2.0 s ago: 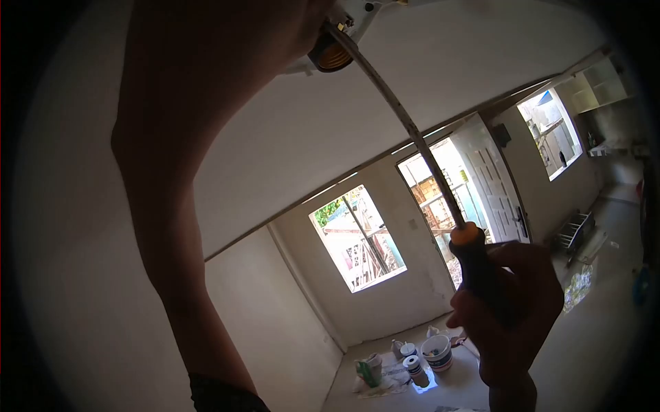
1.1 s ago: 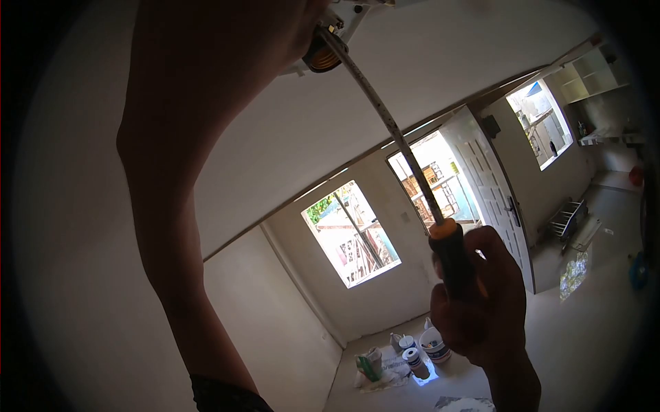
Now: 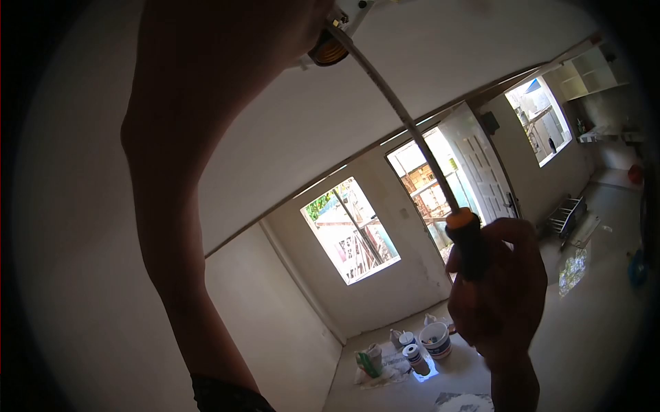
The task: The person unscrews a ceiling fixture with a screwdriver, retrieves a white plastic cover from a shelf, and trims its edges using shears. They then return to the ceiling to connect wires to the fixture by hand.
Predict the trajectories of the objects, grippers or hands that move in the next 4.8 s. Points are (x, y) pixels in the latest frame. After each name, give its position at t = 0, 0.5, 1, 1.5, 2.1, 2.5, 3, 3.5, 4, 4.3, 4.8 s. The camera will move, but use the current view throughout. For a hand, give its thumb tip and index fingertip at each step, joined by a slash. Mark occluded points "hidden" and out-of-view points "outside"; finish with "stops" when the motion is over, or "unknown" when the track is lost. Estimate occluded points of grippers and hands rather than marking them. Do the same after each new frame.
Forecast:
black and orange screwdriver: (439, 177) (443, 176) (449, 167) (453, 168) (461, 158) (462, 154) (455, 165) (453, 167) (455, 162) (447, 156) (449, 148)
left hand: outside outside/(306, 7) outside outside outside outside outside outside (371, 72)/(428, 73) (355, 64)/(407, 56) (350, 56)/(401, 50)
right hand: (461, 276)/(470, 227) (457, 288)/(487, 227) (469, 265)/(486, 208) (479, 277)/(499, 230) (488, 257)/(502, 209) (493, 254)/(498, 202) (491, 266)/(508, 211) (473, 282)/(495, 226) (477, 270)/(497, 219) (473, 276)/(483, 226) (476, 282)/(502, 218)

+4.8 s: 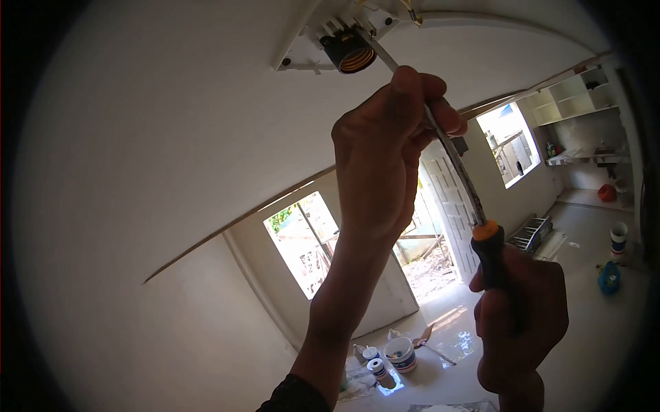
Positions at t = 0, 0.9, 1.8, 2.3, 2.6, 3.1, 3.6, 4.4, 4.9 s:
black and orange screwdriver: (467, 187) hidden hidden (608, 337) (604, 306) (586, 271) (579, 240) (581, 196) hidden
left hand: (384, 82)/(434, 86) outside (488, 403)/(491, 400) (551, 323)/(553, 320) (535, 310)/(536, 309) (509, 325)/(509, 326) (536, 270)/(535, 271) (552, 221)/(552, 223) (579, 190)/(579, 191)

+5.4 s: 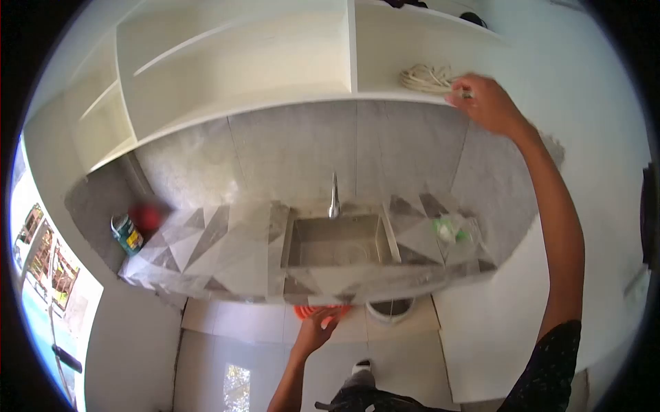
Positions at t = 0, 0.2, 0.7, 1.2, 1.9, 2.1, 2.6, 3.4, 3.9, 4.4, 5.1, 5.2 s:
black cloth: (404, 4) (404, 4) outside outside (428, 49) (395, 83) (390, 80) (390, 80) (390, 80) (390, 80) hidden hidden
round black portable speaker with loop strap: (473, 20) (473, 20) (473, 20) (473, 20) (473, 20) (473, 20) (471, 21) (471, 10) (470, 1) (406, 125) (259, 344) (249, 351)
left hand: (338, 319)/(339, 312) (360, 260)/(361, 249) (314, 317)/(311, 314) (361, 247)/(358, 239) (397, 50)/(400, 42) (369, 64)/(368, 64) outside (412, 11)/(406, 8) (460, 45)/(430, 24) (426, 139)/(397, 124) (280, 348)/(250, 354) (270, 354)/(241, 363)
right hand: (449, 97)/(457, 92) (396, 8)/(409, 9) (375, 3)/(381, 2) outside (421, 15)/(413, 13) (440, 34)/(437, 31) (463, 11)/(472, 12) (442, 22)/(449, 16) (482, 5)/outside (425, 88)/(396, 58) (304, 226)/(287, 201) (303, 230)/(286, 204)

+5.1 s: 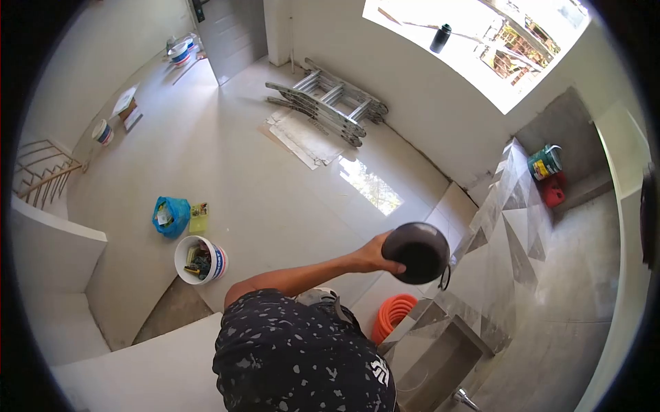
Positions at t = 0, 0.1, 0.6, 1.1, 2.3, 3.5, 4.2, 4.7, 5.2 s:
round black portable speaker with loop strap: (416, 253) (416, 239) (350, 226) (274, 192) (181, 108) (215, 27) (278, 56) (283, 67) (291, 70)
smartphone: hidden hidden hidden hidden (211, 40) (256, 22) (274, 53) (268, 75) (268, 79)
left hand: (403, 272)/(413, 238) (404, 259)/(412, 225) (338, 244)/(341, 220) (253, 201)/(267, 188) (168, 110)/(176, 107) (213, 24)/(219, 27) (274, 56)/(280, 53) (280, 65)/(287, 64) (288, 67)/(296, 67)
right hand: (479, 367)/(509, 362) (477, 363)/(507, 359) (467, 372)/(500, 372) (482, 373)/(536, 385) (216, 47)/(217, 31) (249, 27)/(262, 18) (267, 52)/(279, 54) (262, 73)/(273, 76) (261, 79)/(273, 81)

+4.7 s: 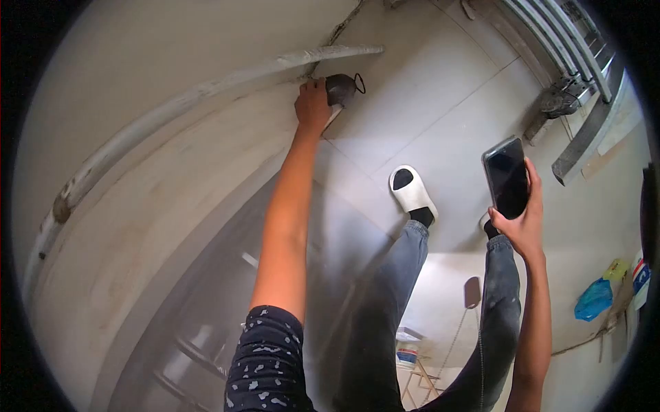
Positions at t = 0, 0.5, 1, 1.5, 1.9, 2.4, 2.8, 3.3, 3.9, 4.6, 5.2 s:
round black portable speaker with loop strap: (338, 91) (333, 64) (331, 62) (336, 69) (339, 68) (344, 72) (338, 69) stops
smartphone: (507, 178) (485, 163) (478, 165) (479, 167) (479, 167) (479, 167) (479, 163) (430, 142) (376, 160) (400, 62) (385, 95)
left hand: (328, 104)/(322, 81) (323, 78)/(317, 53) (329, 71)/(316, 50) (336, 61)/(319, 73) (335, 54)/(325, 68) (355, 70)/(324, 82) (343, 60)/(322, 81) (382, 140)/(377, 137) (375, 144)/(367, 159) (340, 75)/(342, 61) (342, 62)/(345, 57)
right hand: (497, 209)/(526, 157) (481, 190)/(501, 145) (477, 191)/(495, 147) (477, 193)/(496, 148) (479, 191)/(496, 147) (479, 191)/(496, 147) (475, 187)/(493, 144) (440, 165)/(446, 123) (401, 167)/(384, 149) (408, 83)/(397, 42) (405, 105)/(365, 82)

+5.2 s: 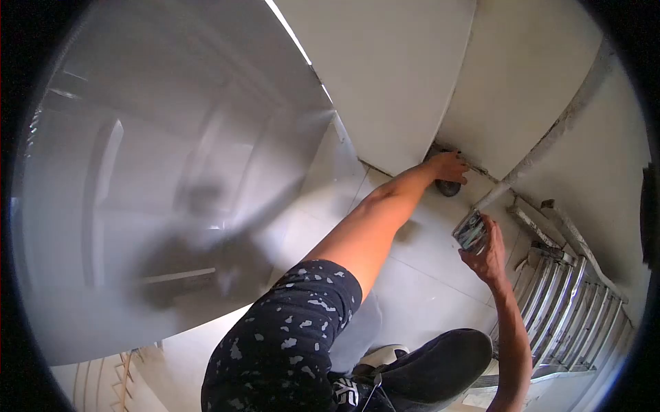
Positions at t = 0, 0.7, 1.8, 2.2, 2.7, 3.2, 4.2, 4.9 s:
smartphone: (471, 233) (469, 243) (474, 244) (465, 237) (395, 201) (365, 192) (379, 163) (393, 168)
left hand: (458, 179)/(462, 180) (446, 184)/(455, 168) (445, 167)/(443, 164) (447, 166)/(451, 162) (400, 205)/(375, 183) (388, 188)/(365, 182) (394, 171)/(370, 152) (341, 269)/(326, 245)
right hand: (465, 251)/(482, 215) (461, 262)/(478, 229) (463, 263)/(481, 229) (455, 257)/(472, 224) (390, 221)/(415, 196) (370, 213)/(388, 184) (437, 256)/(437, 238) outside

